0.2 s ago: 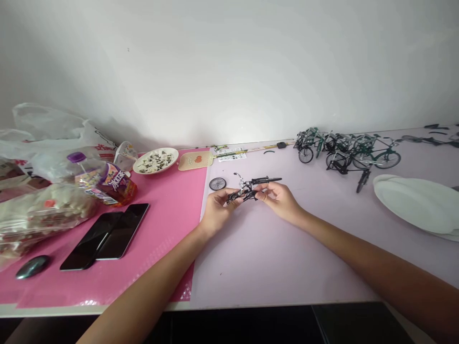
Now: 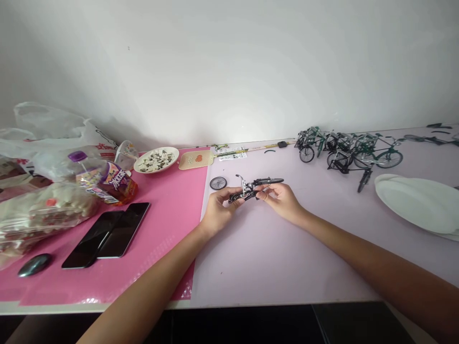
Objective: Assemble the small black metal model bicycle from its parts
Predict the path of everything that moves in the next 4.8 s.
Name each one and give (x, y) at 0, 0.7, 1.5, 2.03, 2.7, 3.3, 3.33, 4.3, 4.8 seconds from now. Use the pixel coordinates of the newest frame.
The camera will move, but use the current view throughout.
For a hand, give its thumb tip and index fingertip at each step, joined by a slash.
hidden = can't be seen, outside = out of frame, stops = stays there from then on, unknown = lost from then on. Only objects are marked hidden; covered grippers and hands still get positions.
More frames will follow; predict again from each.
black model bicycle frame with front wheel: (250, 189) (250, 189) (250, 191) (252, 189) (255, 189) (248, 185) (248, 185) (242, 181) (230, 170)
left hand: (245, 199)/(243, 192) (248, 201)/(249, 195) (249, 203)/(250, 200) (249, 200)/(250, 197) (246, 200)/(248, 197) (248, 197)/(248, 190) (248, 197)/(248, 190) (244, 192)/(245, 191) (232, 180)/(232, 180)
right hand: (255, 193)/(255, 191) (257, 191)/(257, 191) (256, 193)/(258, 193) (258, 190)/(259, 191) (261, 189)/(259, 187) (257, 191)/(257, 194) (256, 192)/(257, 195) (256, 196)/(257, 200) (273, 179)/(273, 183)

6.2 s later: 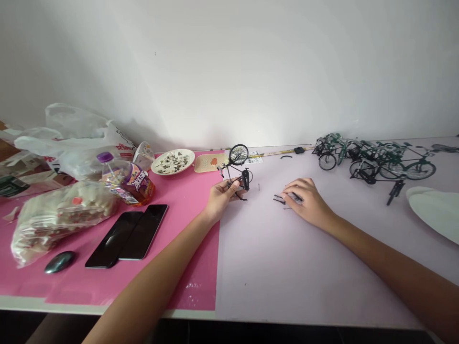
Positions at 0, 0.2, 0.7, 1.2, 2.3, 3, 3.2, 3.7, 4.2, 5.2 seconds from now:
black model bicycle frame with front wheel: (238, 172) (235, 171) (235, 170) (237, 172) (242, 176) (250, 183) (251, 183) (259, 187) stops
thin bent wire part: (288, 208) (288, 208) (288, 208) (288, 208) (282, 196) (273, 208) (267, 222) (264, 216) stops
left hand: (241, 182)/(241, 182) (239, 181)/(239, 179) (238, 181)/(237, 180) (240, 182)/(240, 182) (245, 186)/(245, 186) (261, 193)/(252, 190) (262, 194)/(254, 191) (269, 201)/(262, 193) (271, 203)/(267, 198) (272, 203)/(266, 197)
right hand: (283, 195)/(283, 198) (288, 191)/(285, 193) (293, 188)/(290, 190) (294, 203)/(296, 203) (286, 198)/(281, 198) (276, 208)/(275, 210) (269, 223)/(267, 225) (268, 219)/(267, 220) stops

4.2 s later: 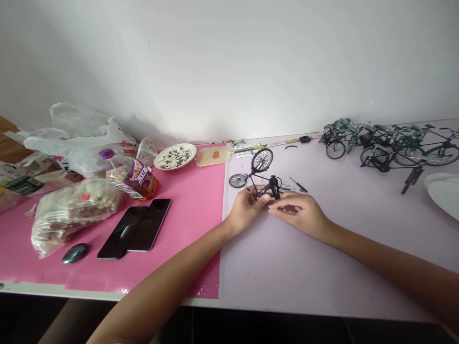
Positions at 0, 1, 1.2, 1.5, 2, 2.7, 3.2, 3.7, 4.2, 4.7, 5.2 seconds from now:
thin bent wire part: (268, 207) (268, 208) (269, 207) (269, 207) (269, 206) (269, 206) (268, 207) (269, 207) (268, 205) (269, 197) hidden
left hand: (274, 195)/(270, 190) (275, 195)/(269, 189) (275, 196)/(269, 189) (275, 196)/(270, 190) (275, 196)/(270, 191) (276, 197)/(271, 192) (275, 197)/(271, 192) (275, 197)/(271, 192) (278, 199)/(272, 193) (279, 203)/(274, 194) (279, 203)/(275, 193)
right hand: (272, 210)/(271, 213) (273, 210)/(271, 210) (274, 210)/(272, 210) (274, 209)/(274, 209) (275, 207)/(276, 207) (275, 208)/(275, 209) (275, 209)/(275, 209) (276, 210)/(275, 211) (277, 207)/(274, 207) (278, 202)/(275, 200) (279, 201)/(280, 197)

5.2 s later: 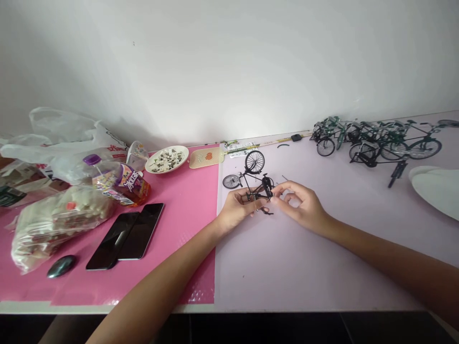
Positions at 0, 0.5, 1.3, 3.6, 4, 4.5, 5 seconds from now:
black model bicycle frame with front wheel: (256, 179) (257, 177) (236, 171) (226, 164) (205, 160) stops
left hand: (271, 202)/(268, 192) (275, 209)/(268, 194) (254, 189)/(246, 181) (241, 180)/(236, 179) (222, 172)/(217, 172) stops
right hand: (272, 200)/(273, 196) (272, 199)/(274, 197) (285, 171)/(283, 174) (292, 191)/(293, 190) (291, 188)/(295, 190) (254, 181)/(255, 183) (235, 179)/(231, 182)

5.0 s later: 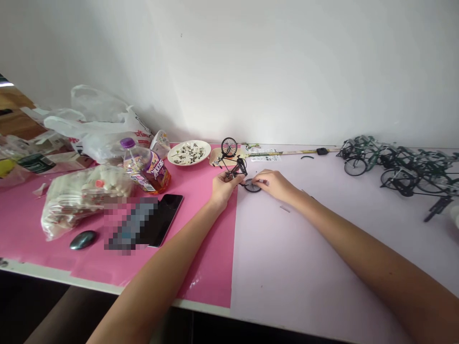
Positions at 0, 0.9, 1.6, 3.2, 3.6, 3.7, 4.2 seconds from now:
black model bicycle frame with front wheel: (232, 162) (234, 162) (235, 162) (238, 163) (242, 164) (242, 163) (247, 166)
small black spoked wheel: (252, 185) (254, 185) (252, 185) hidden (262, 173) stops
left hand: (247, 175)/(241, 175) (248, 176)/(242, 175) (248, 176)/(242, 175) (252, 178)/(245, 175) (255, 180)/(249, 176) (255, 180)/(249, 175) (258, 183)/(252, 177)

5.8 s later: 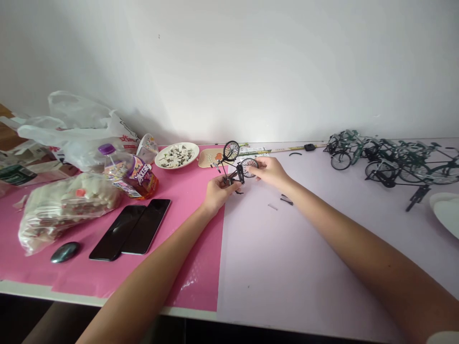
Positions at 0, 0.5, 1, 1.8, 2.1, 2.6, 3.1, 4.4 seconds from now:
small black spoked wheel: (250, 168) (251, 169) (249, 168) (246, 177) stops
right hand: (245, 168)/(248, 168) (246, 171)/(249, 172) (247, 169)/(247, 170) (246, 180)/(246, 180) stops

